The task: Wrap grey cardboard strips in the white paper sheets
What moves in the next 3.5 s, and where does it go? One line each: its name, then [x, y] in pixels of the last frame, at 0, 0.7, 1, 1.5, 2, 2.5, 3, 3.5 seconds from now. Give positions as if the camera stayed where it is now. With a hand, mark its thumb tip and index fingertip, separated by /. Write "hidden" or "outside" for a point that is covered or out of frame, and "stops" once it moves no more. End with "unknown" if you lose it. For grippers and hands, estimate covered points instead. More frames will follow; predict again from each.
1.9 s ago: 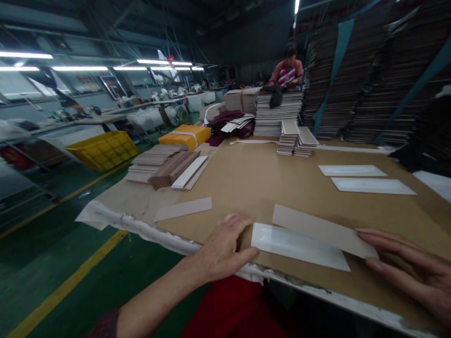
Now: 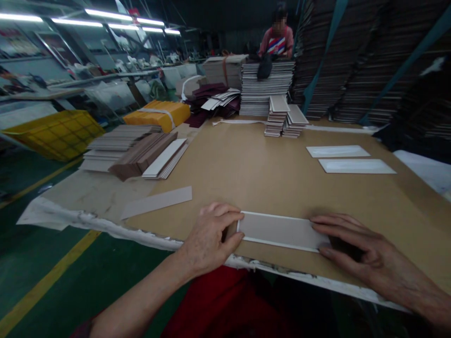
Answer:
left hand: [241, 233]/[247, 219] [241, 233]/[248, 220] [242, 236]/[251, 226] [239, 239]/[247, 209] [239, 235]/[249, 214] [238, 236]/[248, 215] [238, 234]/[248, 227] [244, 250]/[251, 231]
right hand: [322, 247]/[312, 229] [324, 250]/[309, 230] [309, 257]/[305, 233] [310, 263]/[300, 235] [310, 265]/[299, 234] [309, 268]/[299, 235] [312, 265]/[299, 235] [310, 265]/[304, 234]

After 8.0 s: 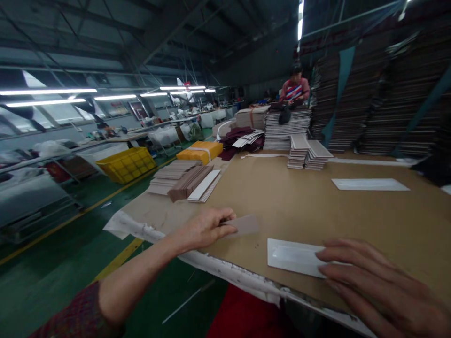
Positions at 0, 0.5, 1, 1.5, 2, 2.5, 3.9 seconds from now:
grey cardboard strip: [230, 228] [306, 229] [337, 243] [319, 258] [319, 260] [318, 260] [308, 256]
white paper sheet: [307, 259] [315, 261] [317, 261] [316, 264] [316, 265] [316, 263] [309, 256]
left hand: [235, 228]/[232, 228] [275, 227]/[276, 210] [273, 265]/[276, 237] [275, 269]/[276, 235] [276, 262]/[277, 236] [276, 261]/[279, 242] [274, 256]/[281, 248]
right hand: [341, 290]/[317, 272] [352, 257]/[336, 228] [382, 270]/[365, 243] [360, 280]/[343, 249] [363, 282]/[344, 253] [358, 280]/[340, 251] [353, 289]/[338, 260]

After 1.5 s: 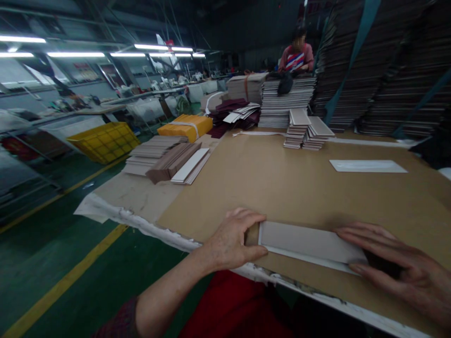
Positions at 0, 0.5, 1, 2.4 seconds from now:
grey cardboard strip: [311, 243] [311, 245] [311, 245] [300, 241]
white paper sheet: [308, 250] [308, 251] [308, 248] [301, 242]
left hand: [265, 254]/[268, 220] [266, 248]/[269, 221] [266, 247]/[271, 228] [264, 242]/[273, 233]
right hand: [350, 263]/[337, 234] [352, 265]/[337, 238] [349, 264]/[334, 236] [343, 272]/[329, 244]

